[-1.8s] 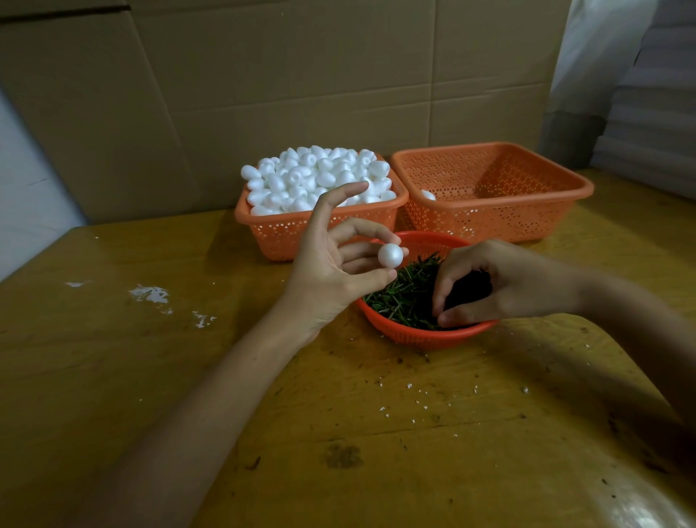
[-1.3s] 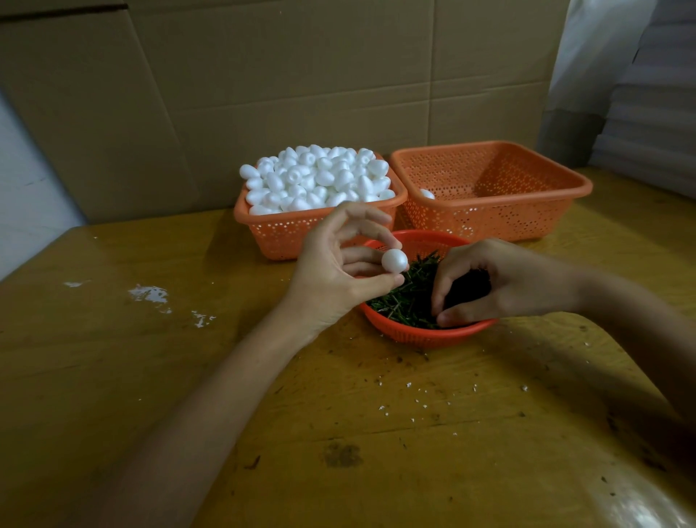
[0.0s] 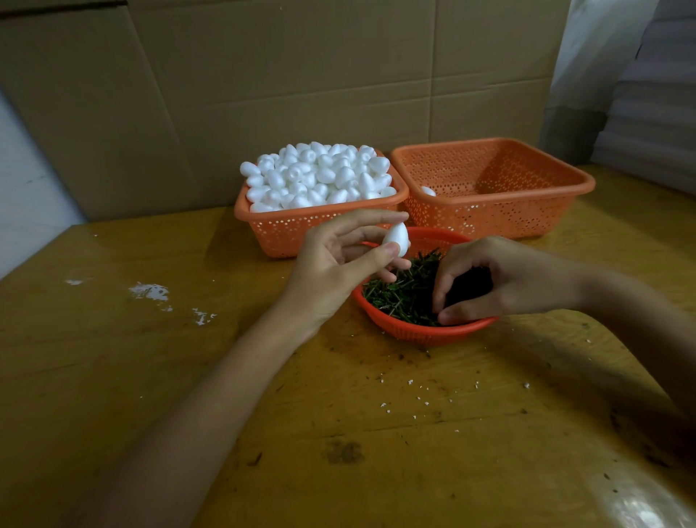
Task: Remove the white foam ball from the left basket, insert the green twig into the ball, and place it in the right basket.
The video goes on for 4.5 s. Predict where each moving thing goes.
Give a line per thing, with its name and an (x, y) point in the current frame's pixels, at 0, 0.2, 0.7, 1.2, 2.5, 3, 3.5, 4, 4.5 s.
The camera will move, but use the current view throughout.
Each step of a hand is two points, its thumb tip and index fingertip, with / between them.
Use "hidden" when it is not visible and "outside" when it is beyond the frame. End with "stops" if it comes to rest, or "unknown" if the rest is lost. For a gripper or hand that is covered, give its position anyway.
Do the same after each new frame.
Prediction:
white foam egg: (397, 240) (396, 239) (391, 239) (387, 244) (392, 257) (394, 257) (395, 255) (391, 246) (390, 242)
left hand: (395, 248)/(401, 217) (395, 247)/(398, 222) (391, 249)/(386, 225) (390, 253)/(378, 231) (394, 277)/(376, 241) (400, 278)/(384, 241) (407, 269)/(391, 238) (397, 258)/(397, 231) (395, 255)/(381, 235)
right hand: (444, 317)/(436, 313) (443, 318)/(435, 313) (442, 320)/(437, 313) (440, 319)/(436, 314) (442, 319)/(437, 312) (443, 317)/(436, 313) (442, 307)/(434, 304) (430, 271)/(431, 265) (433, 263)/(436, 255)

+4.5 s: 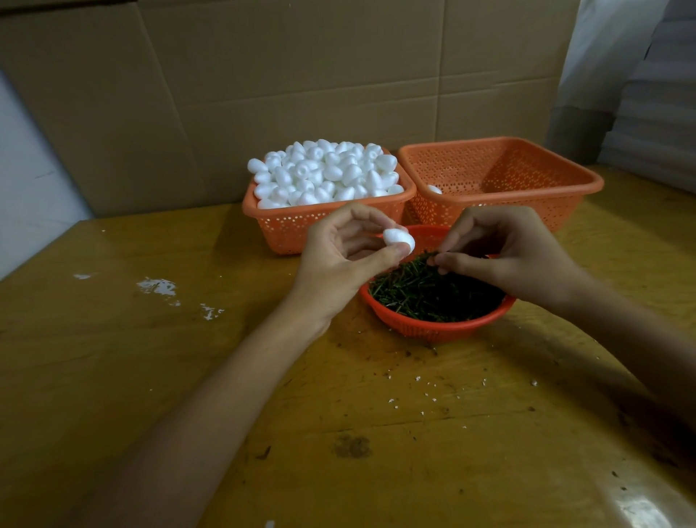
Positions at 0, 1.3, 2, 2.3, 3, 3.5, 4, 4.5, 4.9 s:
white foam egg: (399, 240) (403, 247) (404, 248) (410, 249) (416, 244) (417, 249) (413, 240) stops
green twig: (433, 254) (423, 249) (424, 252) (422, 262) (421, 263) (420, 267) (421, 259) stops
left hand: (404, 252)/(389, 232) (408, 263)/(385, 244) (408, 262)/(385, 238) (413, 258)/(392, 239) (416, 267)/(403, 231) (418, 265)/(408, 233) (412, 255)/(404, 224) stops
right hand: (442, 261)/(444, 253) (431, 255)/(433, 245) (426, 261)/(423, 255) (421, 270)/(421, 271) (421, 270)/(418, 275) (418, 277)/(418, 284) (421, 268)/(419, 273) (423, 270)/(420, 272) (425, 262)/(426, 263)

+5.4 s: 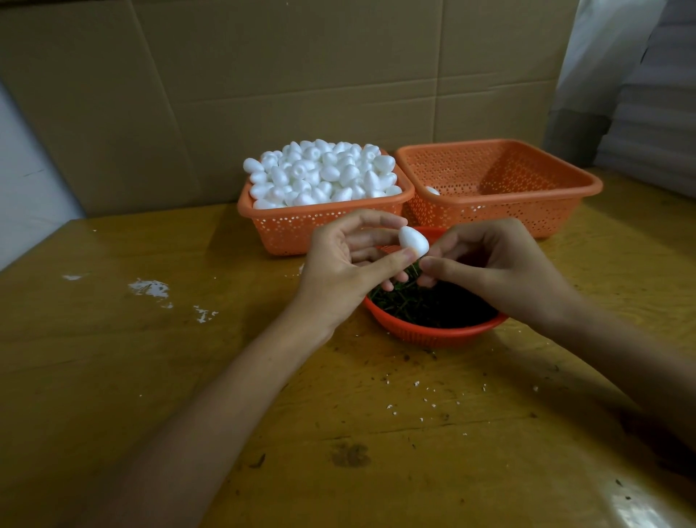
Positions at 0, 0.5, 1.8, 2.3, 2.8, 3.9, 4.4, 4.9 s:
white foam egg: (413, 242) (516, 149) hidden hidden hidden hidden hidden hidden
white foam egg: hidden hidden hidden hidden hidden (350, 216) (396, 244) (411, 261)
green twig: (423, 258) (520, 168) hidden hidden hidden hidden hidden hidden
orange basket of foam eggs: (325, 207) (325, 207) (325, 207) (308, 206) (312, 205) (320, 207) stops
left hand: (411, 255)/(400, 228) (404, 240)/(402, 211) (400, 239)/(401, 236) (285, 167)/(290, 164) (317, 191)/(309, 188) (365, 235)/(357, 203) (392, 254)/(398, 233) (411, 275)/(410, 244)
right hand: (426, 267)/(422, 266) (523, 173)/(521, 168) (465, 228)/(445, 260) (431, 273)/(432, 292) (439, 266)/(429, 282) (440, 306)/(431, 304) (444, 260)/(441, 260) (438, 262)/(435, 252)

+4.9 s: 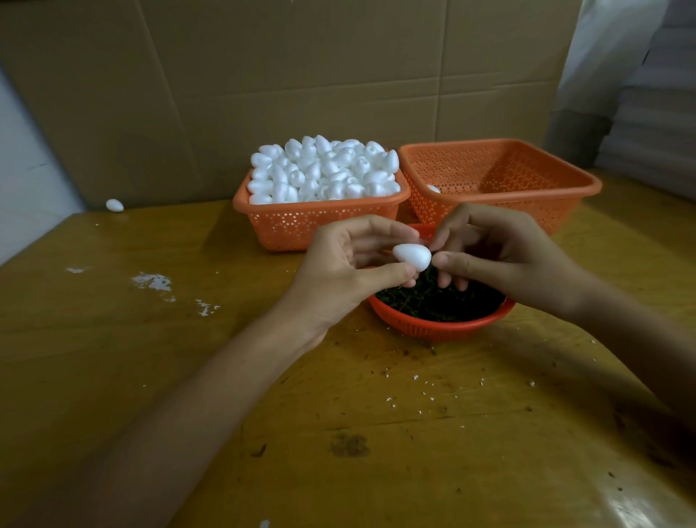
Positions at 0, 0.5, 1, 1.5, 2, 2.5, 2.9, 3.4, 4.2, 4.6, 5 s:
white foam egg: (412, 257) (413, 250) (398, 240) (397, 237) (398, 239) (403, 245) (405, 244) (407, 244) (411, 257) (395, 250) (391, 251)
left hand: (412, 271)/(411, 240) (416, 265)/(414, 233) (399, 262)/(399, 232) (388, 234)/(390, 224) (390, 255)/(382, 222) (402, 264)/(391, 221) (406, 263)/(392, 228) (413, 257)/(403, 241) (415, 261)/(400, 251) (412, 261)/(391, 227) (395, 234)/(391, 235)
right hand: (439, 259)/(435, 249) (437, 262)/(426, 254) (435, 265)/(423, 253) (435, 266)/(424, 250) (434, 266)/(423, 250) (434, 268)/(432, 259) (433, 269)/(432, 257) (434, 269)/(434, 258) (432, 264)/(423, 238) stops

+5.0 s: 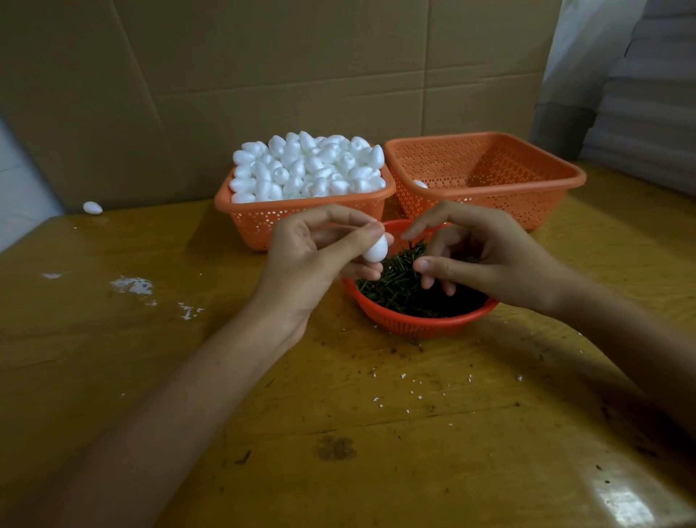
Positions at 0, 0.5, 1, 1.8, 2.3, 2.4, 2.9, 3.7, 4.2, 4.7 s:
white foam egg: (375, 248) (366, 233) (370, 232) (381, 234) (387, 242) (387, 242) (384, 247) (384, 257) (383, 253) (382, 248)
left hand: (378, 231)/(375, 231) (360, 219)/(365, 216) (361, 223)/(368, 215) (374, 238)/(371, 210) (390, 250)/(377, 214) (394, 247)/(377, 214) (381, 241)/(368, 246) (393, 248)/(388, 238) (400, 260)/(391, 230) (377, 235)/(386, 226)
right hand: (418, 262)/(408, 236) (417, 260)/(407, 238) (417, 260)/(405, 238) (416, 262)/(405, 239) (414, 265)/(405, 241) (414, 265)/(408, 245) (412, 266)/(407, 247) (412, 275)/(431, 252) (413, 278)/(426, 253) (420, 287)/(410, 265)

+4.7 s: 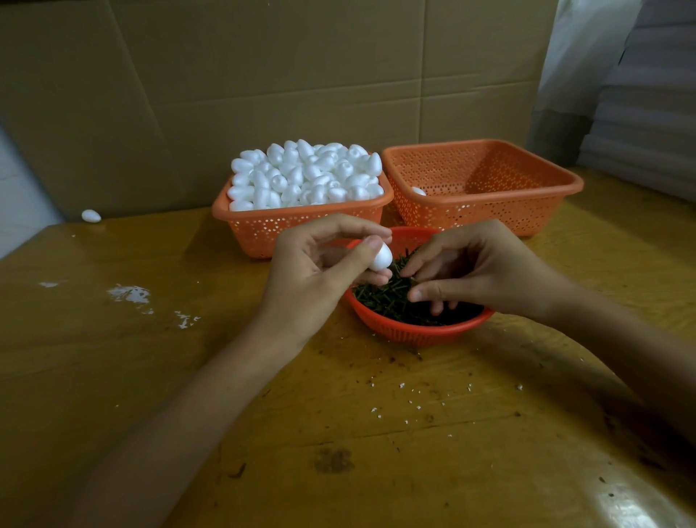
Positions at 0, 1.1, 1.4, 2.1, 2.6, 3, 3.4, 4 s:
white foam egg: (380, 256) (372, 235) (367, 234) (376, 236) (378, 244) (383, 248) (386, 255) (394, 256)
green twig: hidden (411, 252) (413, 238) (408, 239) (406, 241) (408, 245) (408, 255) (401, 276)
left hand: (374, 243)/(383, 234) (376, 244)/(368, 222) (374, 242)/(360, 222) (380, 248)/(374, 222) (386, 259)/(373, 232) (389, 265)/(375, 239) (390, 271)/(380, 243) (397, 272)/(380, 233)
right hand: (418, 295)/(407, 273) (422, 257)/(412, 243) (428, 249)/(416, 230) (429, 246)/(421, 232) (424, 251)/(421, 236) (423, 247)/(421, 234) (418, 254)/(414, 246) (397, 285)/(403, 286)

